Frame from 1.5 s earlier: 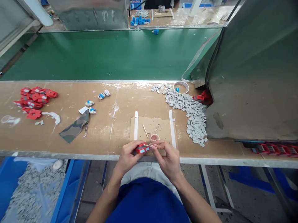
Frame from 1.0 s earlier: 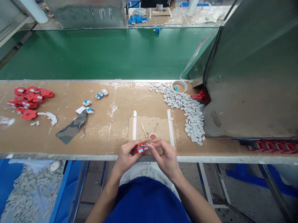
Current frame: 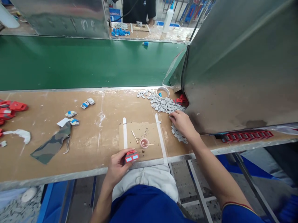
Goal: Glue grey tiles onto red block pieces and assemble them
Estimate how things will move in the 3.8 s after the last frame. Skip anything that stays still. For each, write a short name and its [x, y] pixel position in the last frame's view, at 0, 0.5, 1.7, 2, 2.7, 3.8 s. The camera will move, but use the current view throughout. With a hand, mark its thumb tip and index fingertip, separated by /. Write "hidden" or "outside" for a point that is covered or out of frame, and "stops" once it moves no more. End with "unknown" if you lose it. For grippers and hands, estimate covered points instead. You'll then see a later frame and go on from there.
red block piece with blue windows: [131, 157] [131, 156] [135, 162] [134, 163] [136, 165] [141, 167]
small grey tile: hidden hidden [138, 158] [137, 159] [139, 161] [141, 172]
left hand: [135, 159]/[134, 151] [134, 159]/[132, 148] [137, 166]/[137, 154] [137, 165]/[137, 155] [138, 165]/[140, 158] [142, 172]/[140, 166]
right hand: [171, 116]/[169, 117] [169, 130]/[166, 133] [138, 157]/[139, 160] [139, 158]/[140, 164] [140, 161]/[140, 164] [146, 172]/[144, 156]

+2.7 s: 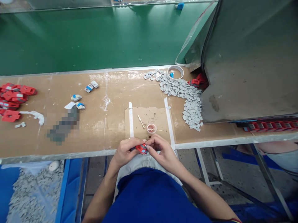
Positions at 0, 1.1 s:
red block piece with blue windows: [142, 149] [147, 152]
small grey tile: [145, 146] [146, 156]
left hand: [144, 150]/[146, 144] [148, 156]/[146, 151]
right hand: [146, 146]/[145, 149] [152, 157]/[150, 141]

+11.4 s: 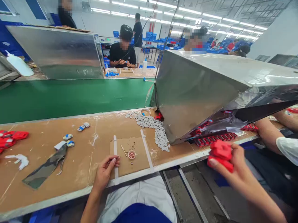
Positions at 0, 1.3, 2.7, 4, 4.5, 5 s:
red block piece with blue windows: hidden [127, 136] [124, 166] stops
thin wooden glue applicator stick: [135, 154] [135, 154] [136, 154] [131, 159] [136, 152] [136, 152]
left hand: [117, 158]/[119, 157] [116, 159]/[120, 160] [127, 168]/[127, 161] [128, 168]/[128, 163] [126, 169]/[123, 159] [126, 170]/[125, 164]

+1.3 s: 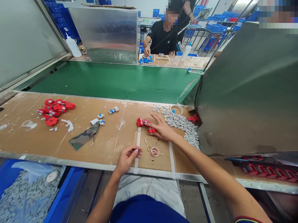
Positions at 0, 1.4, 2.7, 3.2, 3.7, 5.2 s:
red block piece with blue windows: [152, 130] [145, 160] [146, 161] [145, 160] [144, 160] [146, 170]
small grey tile: hidden hidden hidden hidden [176, 122] [150, 167]
left hand: [140, 151]/[142, 152] [148, 162]/[148, 156] [148, 163]/[149, 158] [146, 163]/[144, 152] [147, 164]/[146, 158] [147, 171]/[149, 163]
right hand: [151, 132]/[145, 123] [163, 152]/[160, 152] [162, 156]/[157, 155] [172, 140]/[172, 132] [176, 124]/[174, 125] [151, 165]/[152, 171]

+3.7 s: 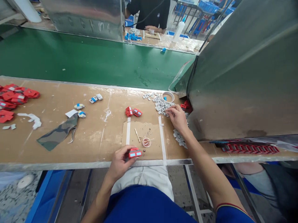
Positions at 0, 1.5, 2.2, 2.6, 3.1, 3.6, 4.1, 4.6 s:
red block piece with blue windows: [135, 153] [137, 163] [139, 164] [139, 168] [140, 170] [145, 163] [147, 164] [147, 161]
small grey tile: [167, 110] [142, 159] [142, 161] [142, 167] [141, 168] [148, 163] stops
left hand: [138, 156]/[137, 150] [139, 163]/[140, 155] [139, 164]/[142, 159] [140, 167]/[145, 163] [138, 166]/[145, 165] [143, 170]/[145, 163] [142, 168]/[143, 170] [147, 167]/[147, 154]
right hand: [167, 112]/[165, 113] [142, 158]/[144, 163] [144, 161]/[143, 167] [142, 165]/[145, 170] [141, 166]/[146, 172] [146, 168]/[144, 160] [148, 169]/[145, 160] [152, 165]/[148, 157]

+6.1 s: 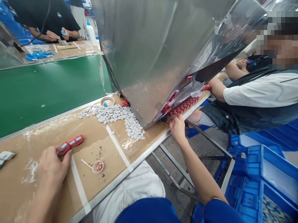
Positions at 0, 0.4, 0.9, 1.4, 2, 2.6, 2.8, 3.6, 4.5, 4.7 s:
red block piece with blue windows: [63, 149] [61, 168] [64, 195] [64, 206] [67, 203] [83, 199] [84, 198] [85, 198] [81, 198] [82, 198]
thin wooden glue applicator stick: [101, 164] [101, 164] [101, 164] [97, 168] [98, 167] [87, 189] [83, 192] [85, 192] [100, 173] [100, 173]
left hand: [71, 148]/[64, 152] [57, 166]/[58, 163] [51, 214]/[67, 188] [76, 216]/[70, 201] [46, 209]/[76, 189] [90, 198]/[85, 193] [90, 198]/[86, 193] [91, 197]/[89, 190] [86, 198]/[85, 190] [87, 198]/[86, 190]
right hand: [169, 119]/[168, 120] [172, 126]/[173, 128] [118, 160]/[118, 154] [100, 167]/[96, 170] [100, 165]/[106, 167] [93, 182]/[99, 185] [87, 187]/[94, 190] [91, 185]/[96, 189] [113, 126]/[109, 125] [108, 125]/[107, 126]

